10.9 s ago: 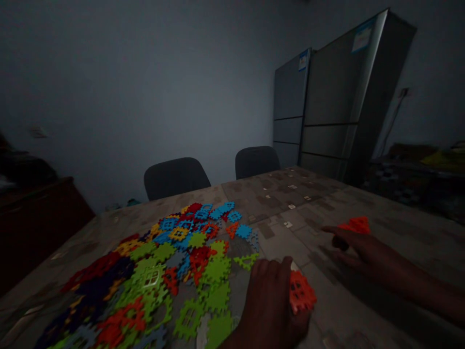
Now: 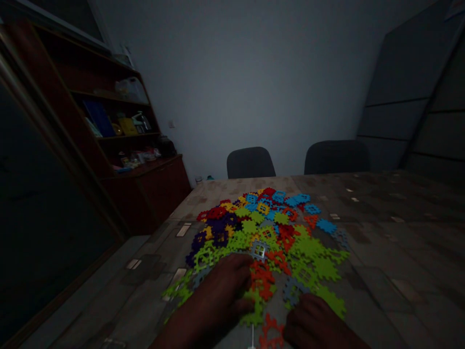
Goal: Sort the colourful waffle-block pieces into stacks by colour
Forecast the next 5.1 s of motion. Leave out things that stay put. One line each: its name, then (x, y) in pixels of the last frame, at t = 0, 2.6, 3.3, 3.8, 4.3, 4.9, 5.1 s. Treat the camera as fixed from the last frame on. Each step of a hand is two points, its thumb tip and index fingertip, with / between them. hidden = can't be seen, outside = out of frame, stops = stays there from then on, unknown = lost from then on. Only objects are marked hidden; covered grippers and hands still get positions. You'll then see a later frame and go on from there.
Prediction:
orange triangular waffle piece: (278, 262) (278, 262) (314, 275) (373, 332) (374, 334) (377, 337) (375, 339)
green square waffle piece: (254, 307) (234, 302) hidden hidden hidden hidden hidden
left hand: (246, 309)/(252, 290) outside (259, 286)/(272, 289) (262, 287)/(276, 287) (263, 287)/(277, 288) (263, 283)/(275, 284) (262, 284)/(275, 284)

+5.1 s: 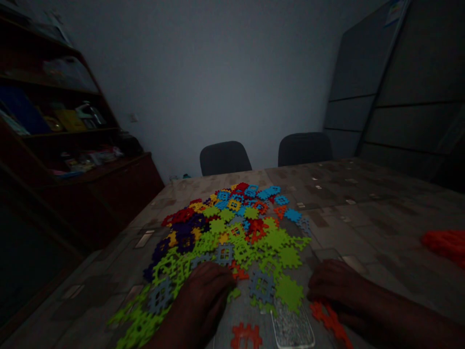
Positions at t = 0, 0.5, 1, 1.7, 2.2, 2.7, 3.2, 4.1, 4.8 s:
orange triangular waffle piece: (327, 318) (325, 314) (323, 312) (320, 305) stops
orange triangular waffle piece: (239, 273) (239, 273) (239, 273) (239, 273) (239, 273) (227, 278) (256, 285) (323, 302) (320, 307)
left hand: (226, 287)/(239, 285) (224, 282)/(235, 281) (223, 279)/(232, 273) (224, 280)/(228, 275) (209, 269)/(221, 264) (202, 265)/(214, 262) (208, 268)/(218, 269) (214, 270)/(223, 271) (216, 273)/(224, 273)
right hand: (324, 308)/(312, 309) (324, 303)/(318, 302) (326, 306)/(314, 303) (324, 297)/(310, 280) (305, 303)/(294, 299) (239, 276)/(232, 275) unknown

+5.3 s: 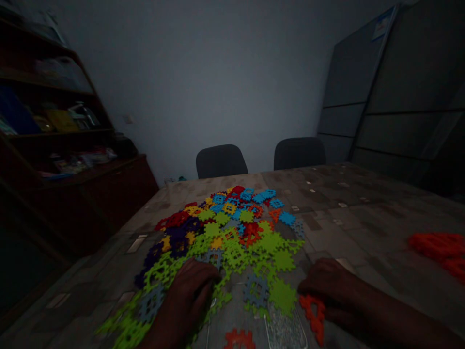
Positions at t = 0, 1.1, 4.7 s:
orange triangular waffle piece: (312, 313) (315, 302) hidden
orange triangular waffle piece: (249, 238) (244, 240) (311, 306)
right hand: (317, 310)/(301, 302) (251, 242)/(249, 240) (318, 313)/(293, 281)

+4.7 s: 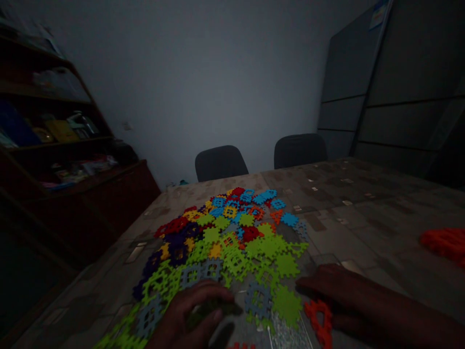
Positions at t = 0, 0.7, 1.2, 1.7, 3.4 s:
orange triangular waffle piece: (232, 239) (237, 242) (234, 236) (266, 249) (317, 321)
right hand: (326, 323)/(298, 288) (339, 335)/(307, 286) (336, 331)/(308, 287) (331, 309)/(306, 272) (329, 341)/(313, 314)

